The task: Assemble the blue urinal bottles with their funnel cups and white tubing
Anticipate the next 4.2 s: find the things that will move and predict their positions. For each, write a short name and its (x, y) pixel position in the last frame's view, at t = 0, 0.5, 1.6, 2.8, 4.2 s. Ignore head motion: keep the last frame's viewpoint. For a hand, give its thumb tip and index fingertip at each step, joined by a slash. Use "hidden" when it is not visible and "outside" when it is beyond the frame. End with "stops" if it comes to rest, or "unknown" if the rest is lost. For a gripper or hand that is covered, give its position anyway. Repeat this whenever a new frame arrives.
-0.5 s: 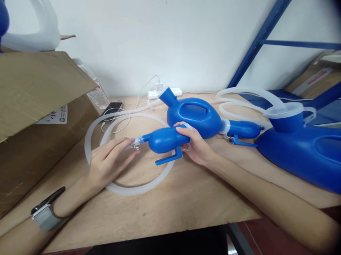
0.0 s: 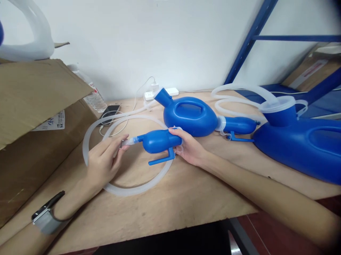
blue funnel cup with handle: (159, 141) (162, 138) (163, 136) (168, 136) (172, 141)
small metal hose clamp: (123, 143) (122, 148) (122, 142) (143, 134) (140, 146)
left hand: (125, 146)/(129, 136) (126, 146)/(129, 139) (124, 144)/(123, 140) (143, 136)/(140, 135) (148, 142)/(144, 142)
right hand: (166, 127)/(172, 132) (169, 125)/(173, 129) (172, 125)/(174, 125) (174, 126)/(177, 125) (177, 137)/(180, 126)

